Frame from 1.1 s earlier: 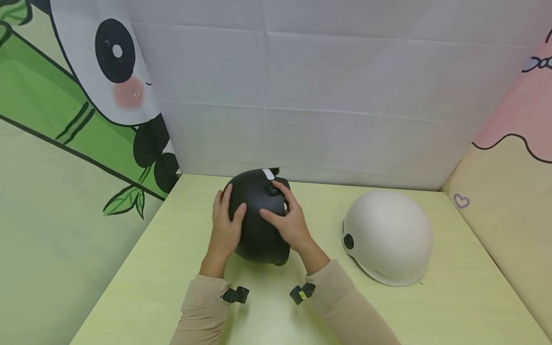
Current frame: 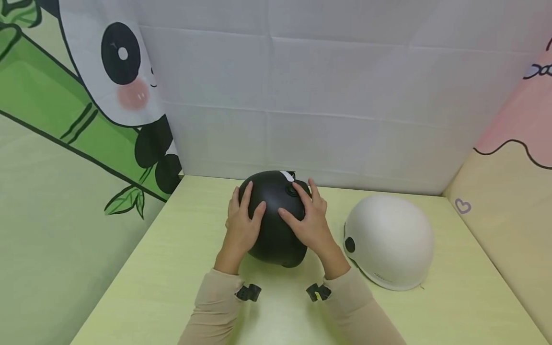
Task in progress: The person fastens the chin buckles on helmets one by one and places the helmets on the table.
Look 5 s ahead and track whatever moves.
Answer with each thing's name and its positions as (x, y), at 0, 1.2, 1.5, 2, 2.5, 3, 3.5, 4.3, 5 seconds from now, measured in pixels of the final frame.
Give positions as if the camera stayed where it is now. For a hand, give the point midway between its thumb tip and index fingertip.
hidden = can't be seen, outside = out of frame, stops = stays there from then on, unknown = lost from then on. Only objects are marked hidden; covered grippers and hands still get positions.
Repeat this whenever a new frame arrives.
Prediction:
black helmet: (274, 218) (284, 218) (280, 222) (262, 241) (259, 242) (270, 236) (274, 235) (267, 245) (269, 241)
left hand: (251, 192) (265, 190) unknown
right hand: (279, 196) (295, 195) (295, 200) (285, 218) (279, 218) (283, 213) unknown

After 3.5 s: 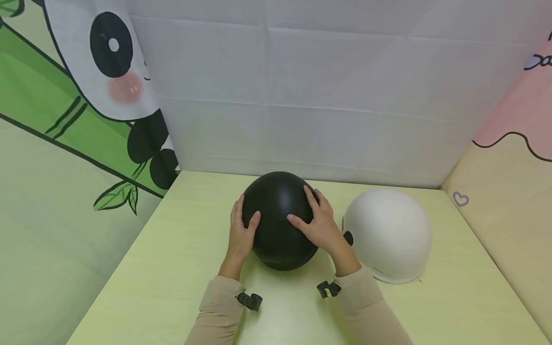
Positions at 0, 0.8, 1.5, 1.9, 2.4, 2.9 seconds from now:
black helmet: (280, 220) (275, 230) (275, 226) (276, 227) (277, 228) (273, 232)

